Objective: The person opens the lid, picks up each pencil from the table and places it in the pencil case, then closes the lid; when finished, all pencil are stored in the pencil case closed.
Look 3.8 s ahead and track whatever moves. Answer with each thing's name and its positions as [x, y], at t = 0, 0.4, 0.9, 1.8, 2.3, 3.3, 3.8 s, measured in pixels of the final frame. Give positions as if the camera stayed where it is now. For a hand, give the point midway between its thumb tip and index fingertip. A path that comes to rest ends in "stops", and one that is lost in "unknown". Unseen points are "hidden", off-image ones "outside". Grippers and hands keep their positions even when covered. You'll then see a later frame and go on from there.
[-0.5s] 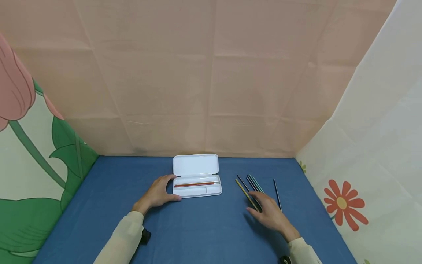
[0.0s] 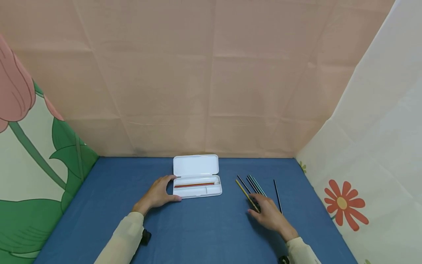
yellow pencil: [248, 196] [247, 199] [242, 204] [236, 199] [223, 190] [202, 181] [199, 181]
right hand: [245, 202] [244, 205] [244, 206] [239, 203] [228, 193] [209, 182] [205, 181]

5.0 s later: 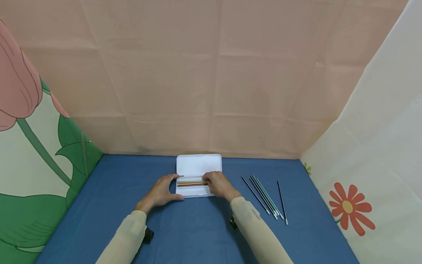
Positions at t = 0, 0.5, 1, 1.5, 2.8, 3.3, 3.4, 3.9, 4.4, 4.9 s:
dark blue pencil: [255, 195] [255, 195] [255, 195] [255, 195] [255, 195] [254, 195] [253, 196] [248, 199] [246, 195] [237, 189]
right hand: [202, 181] [202, 181] [209, 182] [220, 183] [251, 195] [251, 197] [251, 197] [249, 200] [247, 198] [240, 193]

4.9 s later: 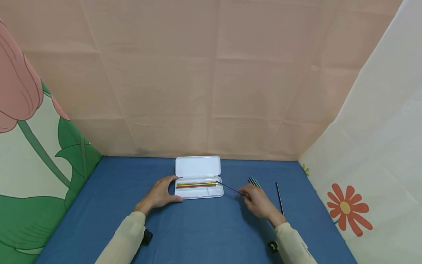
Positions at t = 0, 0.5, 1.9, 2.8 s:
dark blue pencil: [235, 191] [222, 186] [200, 180] [197, 182]
right hand: [238, 195] [227, 189] [205, 182] [201, 182]

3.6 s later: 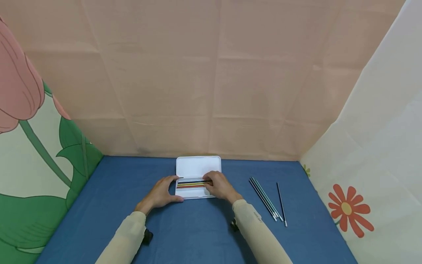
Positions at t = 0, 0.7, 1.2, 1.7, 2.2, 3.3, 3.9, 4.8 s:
dark blue pencil: [262, 200] [262, 200] [262, 200] [262, 200] [262, 200] [244, 205] [238, 203] [218, 191]
right hand: [201, 182] [215, 187] [228, 189] [245, 195] [255, 199] [251, 209] [248, 206] [227, 193]

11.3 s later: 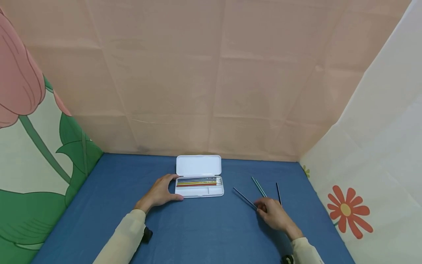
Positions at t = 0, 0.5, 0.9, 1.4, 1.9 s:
dark teal pencil: [250, 203] [239, 194] [227, 190] [214, 185] [202, 182]
right hand: [252, 207] [243, 198] [232, 193] [219, 188] [208, 184]

